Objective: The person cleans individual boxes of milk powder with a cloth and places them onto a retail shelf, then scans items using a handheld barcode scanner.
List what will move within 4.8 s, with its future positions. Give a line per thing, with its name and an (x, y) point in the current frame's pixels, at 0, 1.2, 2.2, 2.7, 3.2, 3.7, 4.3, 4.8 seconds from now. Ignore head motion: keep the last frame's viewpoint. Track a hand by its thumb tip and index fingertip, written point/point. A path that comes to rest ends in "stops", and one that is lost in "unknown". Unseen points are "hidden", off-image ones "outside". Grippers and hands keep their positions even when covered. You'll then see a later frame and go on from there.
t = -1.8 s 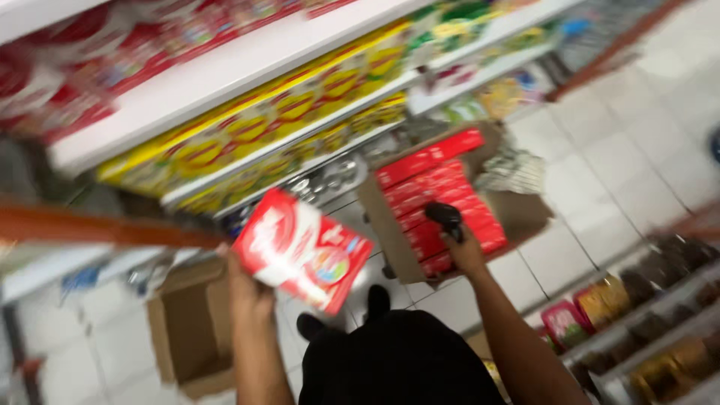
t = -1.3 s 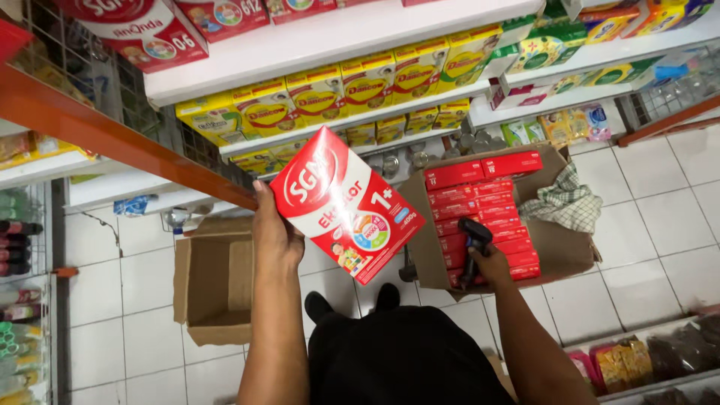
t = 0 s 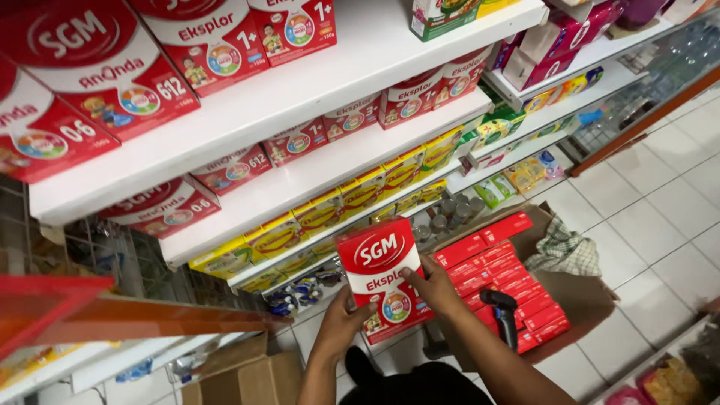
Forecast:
red SGM Eksplor 1+ milk box: (385, 279) (312, 210) (299, 170) (299, 168) (299, 170) (310, 152) stops
left hand: (375, 304)/(367, 282) (305, 242)/(286, 231) (284, 202)/(276, 193) (287, 195)/(272, 189) (287, 194)/(277, 192) (348, 327)/(342, 322) (369, 365)/(371, 366) (394, 393)/(393, 398)
right hand: (403, 272)/(400, 260) (354, 226)/(351, 208) (326, 177)/(332, 160) (323, 174)/(330, 165) (329, 173)/(331, 165) (457, 300)/(454, 301) (489, 381)/(491, 366) (551, 329)/(556, 322)

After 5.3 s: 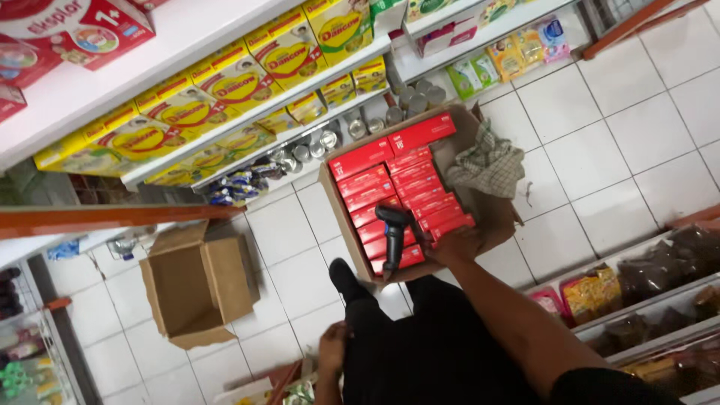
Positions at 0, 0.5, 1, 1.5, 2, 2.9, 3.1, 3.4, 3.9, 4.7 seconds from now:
red SGM Eksplor 1+ milk box: (402, 259) (402, 259) (402, 259) (407, 258) (420, 235) (330, 226) (288, 212) (235, 245) (176, 274) (88, 290)
black handheld barcode scanner: (394, 231) (394, 231) (394, 231) (380, 195) (365, 214) stops
white and green checked cloth: (487, 164) (487, 164) (487, 164) (487, 164) (487, 164) (395, 184) (335, 221) (243, 216) (238, 253) (187, 229)
left hand: (344, 315)/(348, 315) (343, 307)/(347, 305) (390, 263)/(390, 249) (385, 228)/(385, 222) (385, 239)/(383, 221) (302, 245)/(309, 242) (275, 246)/(288, 242) (188, 289)/(208, 266) (97, 349)/(130, 311) outside/(36, 341)
right hand: (426, 251)/(451, 235) (406, 255)/(420, 236) (412, 246)/(418, 238) (430, 265)/(430, 246) (451, 220)/(453, 198) (421, 219)/(422, 180) (344, 296)/(315, 266) (265, 263)/(253, 225) (218, 251)/(211, 260) (186, 232)/(173, 224)

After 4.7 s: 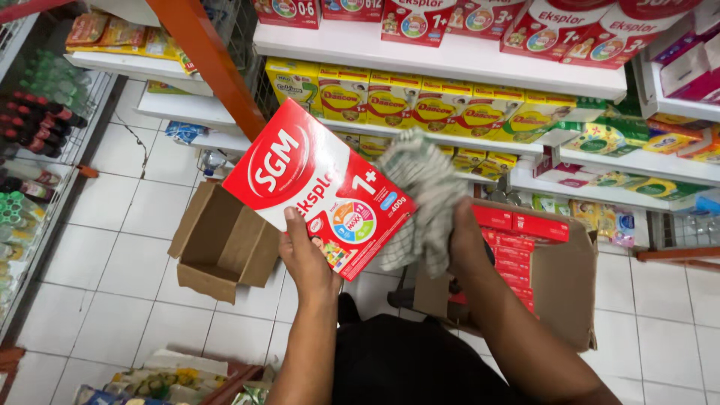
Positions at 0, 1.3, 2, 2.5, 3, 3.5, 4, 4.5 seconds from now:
red SGM Eksplor 1+ milk box: (319, 189) (376, 275) (416, 321) (442, 259) (503, 261) (453, 292) (462, 328) (352, 249)
black handheld barcode scanner: (486, 275) (486, 275) (486, 275) (486, 275) (486, 275) (486, 275) (472, 269) (474, 280)
white and green checked cloth: (422, 197) (338, 213) (385, 284) (488, 198) (550, 193) (565, 292) (553, 325) (553, 325)
left hand: (288, 213)/(307, 200) (342, 277)/(359, 230) (406, 295)/(403, 262) (433, 238)/(464, 231) (443, 240)/(482, 227) (406, 277)/(423, 272) (436, 357)/(433, 313) (343, 272)/(333, 248)
right hand: (461, 200)/(434, 188) (385, 232)/(365, 227) (423, 279)/(414, 269) (466, 258)/(482, 224) (542, 235)/(541, 218) (538, 312)/(545, 304) (449, 283)/(454, 286) (466, 293)/(470, 292)

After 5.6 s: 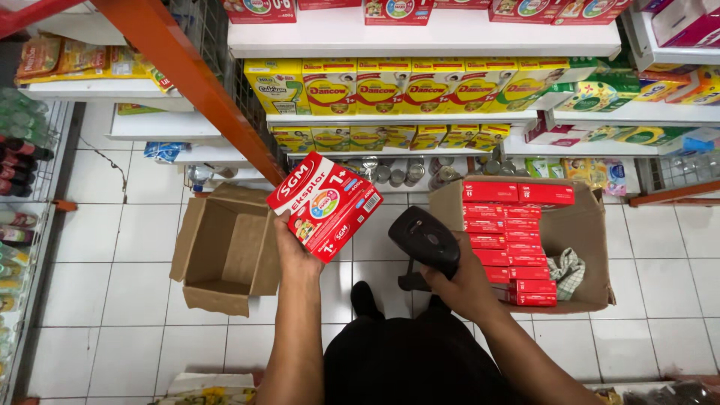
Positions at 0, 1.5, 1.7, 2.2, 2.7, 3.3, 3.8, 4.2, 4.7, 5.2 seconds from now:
red SGM Eksplor 1+ milk box: (324, 206) (332, 208) (332, 204) (388, 145) (404, 16) (388, 11) (387, 20) (384, 19) outside outside
black handheld barcode scanner: (428, 242) (495, 240) (488, 219) (492, 229) stops
left hand: (286, 209)/(304, 192) (303, 219)/(303, 194) (310, 215)/(304, 190) (367, 146)/(355, 117) (372, 33)/outside (369, 21)/outside (369, 38)/(360, 27) (368, 38)/(358, 29) (376, 18)/(369, 9) (337, 172)/(325, 163)
right hand: (426, 268)/(438, 237) (498, 240)/(510, 238) (485, 218)/(490, 216) (406, 165)/(407, 141) (416, 42)/(427, 15) (409, 38)/outside (410, 35)/(426, 6) (410, 34)/(427, 3) (414, 31)/outside (422, 159)/(426, 148)

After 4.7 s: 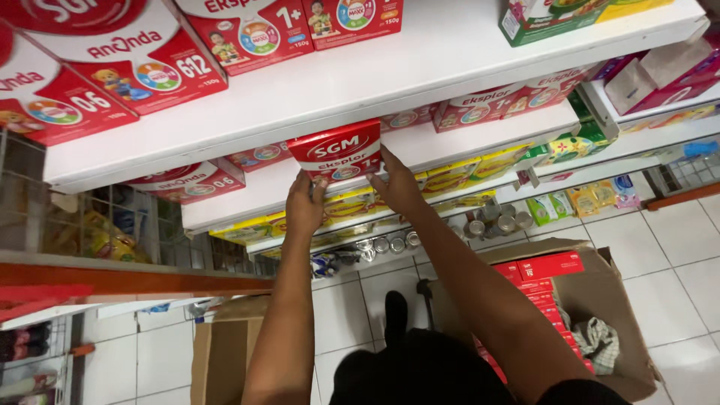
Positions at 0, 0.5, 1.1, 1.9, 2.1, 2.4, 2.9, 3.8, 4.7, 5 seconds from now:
red SGM Ananda 6-12 milk box: hidden hidden (506, 374) (506, 374) (506, 374) (533, 377) (555, 385) outside outside outside
white and green checked cloth: (594, 342) (594, 342) (594, 342) (594, 342) (594, 342) (594, 342) (594, 342) (645, 367) outside outside
left hand: (326, 180)/(318, 170) (329, 326)/(316, 313) outside outside/(499, 397) (547, 398)/(533, 372) (545, 387)/(518, 356) (558, 400)/(539, 378) outside outside outside
right hand: (368, 176)/(379, 142) (413, 295)/(415, 278) outside (534, 376)/(523, 353) (532, 374)/(527, 357) (542, 386)/(536, 358) (584, 336)/(578, 329) outside/(636, 393) outside outside/(409, 393)

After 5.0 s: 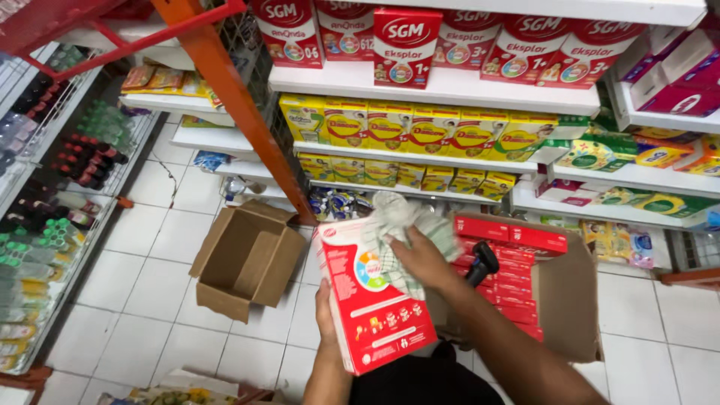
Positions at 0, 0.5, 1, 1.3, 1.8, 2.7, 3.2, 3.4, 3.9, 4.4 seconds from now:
red SGM Ananda 6-12 milk box: (374, 292) (351, 283) (374, 267) (412, 244) (477, 270) (482, 279) (396, 268) (380, 269) (289, 298) (248, 282)
black handheld barcode scanner: (481, 263) (481, 263) (481, 263) (481, 263) (481, 263) (481, 263) (481, 263) (481, 263) (480, 261) (466, 262)
white and green checked cloth: (407, 239) (363, 239) (440, 308) (422, 298) (498, 280) (562, 244) (538, 301) (548, 303) stops
left hand: (328, 279)/(357, 263) (355, 279)/(338, 257) (342, 245)/(357, 238) (414, 260)/(432, 254) (459, 267)/(462, 245) (474, 271)/(459, 258) (372, 255)/(375, 251) (355, 263)/(359, 256) (251, 304)/(267, 291) (214, 292)/(228, 278)
right hand: (385, 243)/(389, 218) (380, 266)/(368, 246) (444, 325)/(435, 316) (419, 321)/(416, 284) (510, 275)/(518, 260) (621, 253)/(616, 244) (531, 310)/(538, 301) (484, 287)/(486, 286) (465, 262)/(470, 267) (454, 272)/(464, 272)

